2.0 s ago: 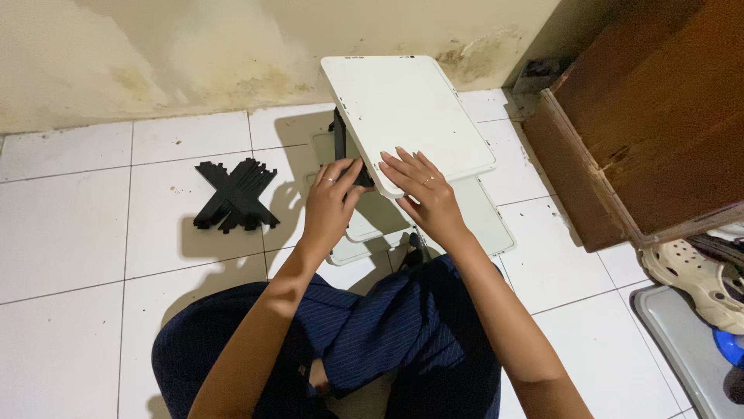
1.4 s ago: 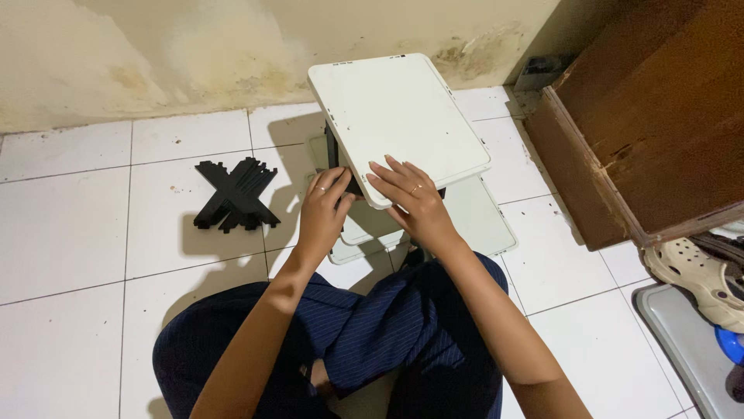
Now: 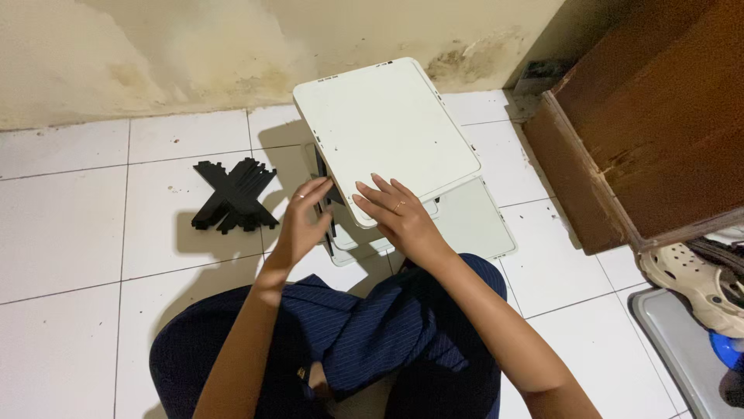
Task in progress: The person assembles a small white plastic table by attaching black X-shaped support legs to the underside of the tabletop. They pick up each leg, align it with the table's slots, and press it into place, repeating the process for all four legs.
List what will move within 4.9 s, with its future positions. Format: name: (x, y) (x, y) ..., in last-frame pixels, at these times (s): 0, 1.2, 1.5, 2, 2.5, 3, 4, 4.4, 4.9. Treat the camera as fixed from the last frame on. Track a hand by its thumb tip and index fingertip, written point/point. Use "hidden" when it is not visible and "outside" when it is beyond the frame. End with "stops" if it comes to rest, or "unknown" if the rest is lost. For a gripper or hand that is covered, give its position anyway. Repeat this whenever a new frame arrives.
white tiered plastic table: (385, 147) (379, 148) (373, 151) (366, 151) (369, 154) (370, 156) (376, 146) stops
left hand: (336, 209)/(333, 181) (309, 128)/(319, 137) (304, 142)/(312, 148) (345, 195)/(346, 200) (394, 214)/(382, 203) (315, 196)/(293, 161) (333, 198)/(329, 185) (321, 188)/(330, 184) (311, 175)/(327, 195)
right hand: (379, 223)/(355, 198) (370, 229)/(347, 204) (384, 224)/(360, 206) (444, 171)/(418, 161) (474, 150)/(469, 106) (394, 245)/(412, 221) (462, 179)/(454, 171) (446, 176)/(433, 183) (437, 182)/(429, 187)

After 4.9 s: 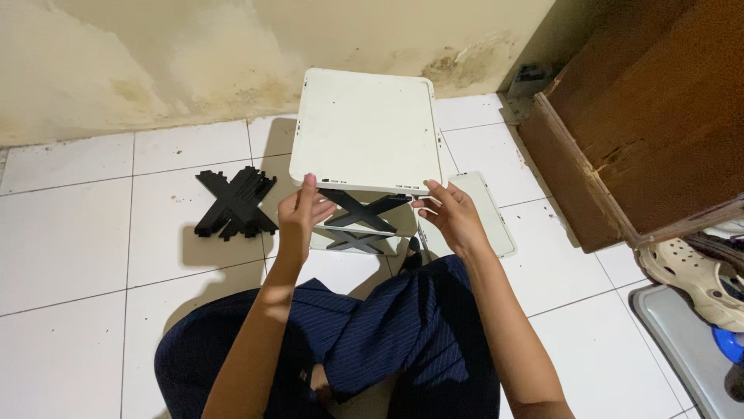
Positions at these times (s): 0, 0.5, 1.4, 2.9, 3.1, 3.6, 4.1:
left hand: (308, 179)/(325, 199) (309, 179)/(327, 192) (309, 178)/(326, 194) (330, 183)/(316, 174) (330, 182)/(320, 179) (320, 187)/(317, 183) (245, 224)/(229, 220)
right hand: (432, 182)/(424, 188) (421, 184)/(417, 187) (419, 182)/(421, 192) (403, 184)/(380, 203) (403, 183)/(381, 203) (400, 185)/(375, 204) (445, 208)/(423, 213)

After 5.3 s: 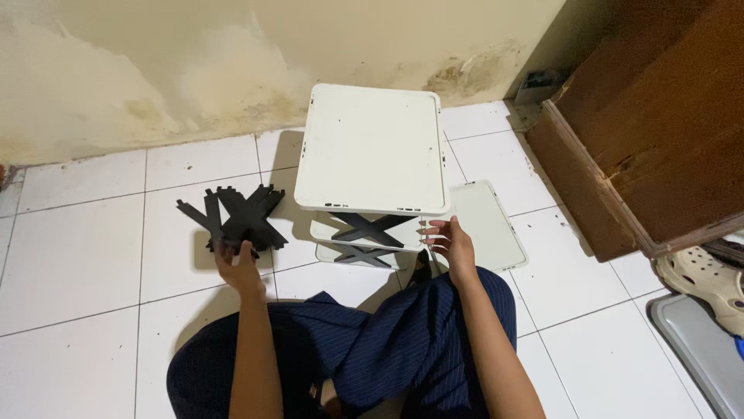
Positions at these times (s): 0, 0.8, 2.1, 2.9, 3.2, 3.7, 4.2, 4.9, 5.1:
black X-shaped leg: (221, 227) (214, 241) (356, 226) (382, 234) (416, 269) (434, 301) (409, 298) (345, 307) (335, 301)
black X-shaped leg: hidden hidden (243, 219) (243, 219) (243, 219) (243, 219) (236, 211) (218, 175) (199, 178)
left hand: (248, 243)/(219, 240) (253, 262)/(196, 267) (369, 285)/(313, 246) (380, 288)/(374, 262) (377, 302)/(382, 294) (241, 241)/(216, 231) (233, 232)/(233, 233) (221, 221)/(232, 220) (214, 216)/(230, 214)
right hand: (455, 219)/(430, 226) (455, 219)/(430, 226) (451, 218)/(426, 226) (439, 250)/(423, 253) (412, 281)/(410, 279) (422, 319)/(419, 329) (405, 318)/(401, 323) (356, 326)/(352, 334) (349, 321)/(344, 328)

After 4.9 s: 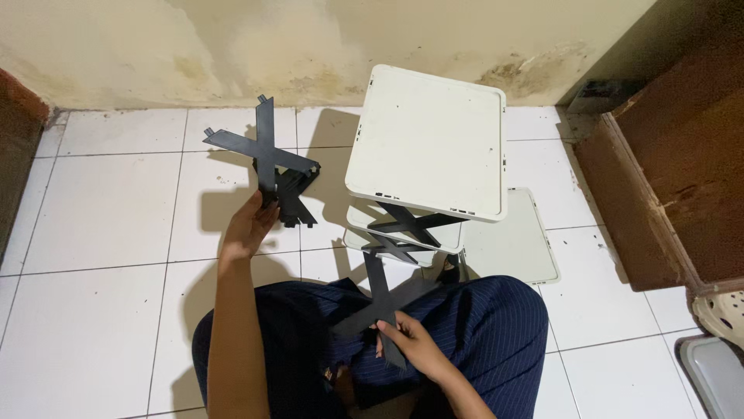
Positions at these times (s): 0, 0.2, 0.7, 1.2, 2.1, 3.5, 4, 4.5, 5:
black X-shaped leg: (382, 307) (373, 300) (339, 294) (398, 332) (383, 332) (376, 308) (393, 314) (397, 328) (390, 327)
black X-shaped leg: (265, 152) (247, 153) (313, 308) (391, 335) (377, 333) hidden hidden hidden hidden
black X-shaped leg: hidden hidden (279, 196) (279, 196) (282, 194) (360, 297) (386, 319) (392, 332) (385, 329)
black X-shaped leg: hidden hidden hidden hidden hidden (278, 199) (278, 199) (278, 199) (262, 194)
left hand: (255, 195)/(265, 196) (249, 191)/(264, 190) (274, 327)/(278, 318) (291, 248)/(297, 243) (266, 223)/(252, 220) (313, 315)/(318, 309) (348, 351)/(348, 337) (270, 215)/(258, 201) (253, 216)/(243, 215)
right hand: (380, 322)/(374, 329) (373, 316)/(366, 321) (346, 319)/(348, 300) (403, 350)/(400, 361) (387, 352)/(384, 358) (375, 331)/(427, 282) (392, 334)/(424, 285) (395, 345)/(417, 297) (385, 339)/(399, 292)

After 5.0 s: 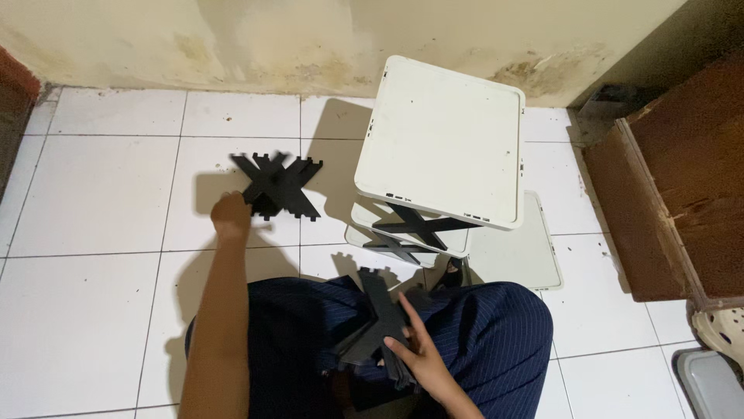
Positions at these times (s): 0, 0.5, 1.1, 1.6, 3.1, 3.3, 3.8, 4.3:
black X-shaped leg: (389, 325) (306, 231) hidden hidden hidden hidden hidden hidden
black X-shaped leg: (264, 183) (204, 159) (263, 200) (305, 240) (441, 161) (446, 167) (456, 172) (461, 177)
left hand: (251, 205)/(241, 203) (237, 186)/(228, 181) (302, 207)/(302, 209) (344, 245)/(351, 245) (395, 182)/(394, 167) (403, 184)/(399, 166) (403, 187)/(399, 168) (403, 191)/(406, 178)
right hand: (383, 336)/(399, 290) (302, 234)/(309, 215) (291, 231)/(295, 216) (364, 271)/(354, 247) (458, 162)/(452, 140) (447, 178)/(441, 164) (446, 176)/(437, 176) (437, 173)/(432, 187)

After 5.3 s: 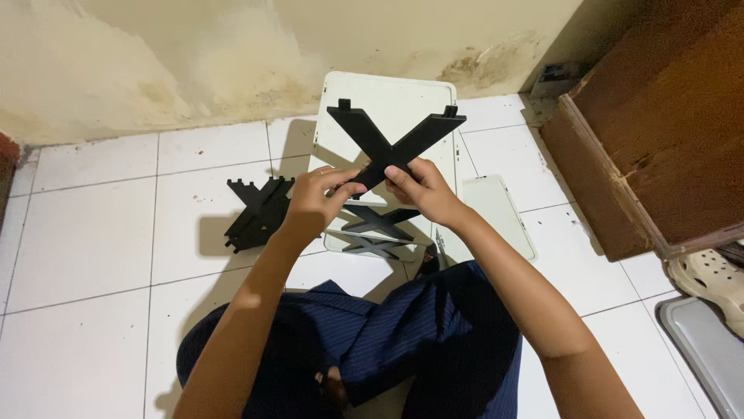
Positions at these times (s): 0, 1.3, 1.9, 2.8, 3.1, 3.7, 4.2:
left hand: (361, 187)/(363, 175) (362, 186)/(363, 177) (362, 186)/(366, 172) (363, 175)/(364, 167) (361, 180)/(367, 161) (360, 188)/(365, 166) (361, 188)/(362, 168)
right hand: (391, 168)/(394, 188) (391, 166)/(396, 183) (372, 169)/(369, 177) (381, 161)/(368, 162) (378, 160)/(367, 163) (375, 176)/(365, 174) (373, 174)/(361, 174)

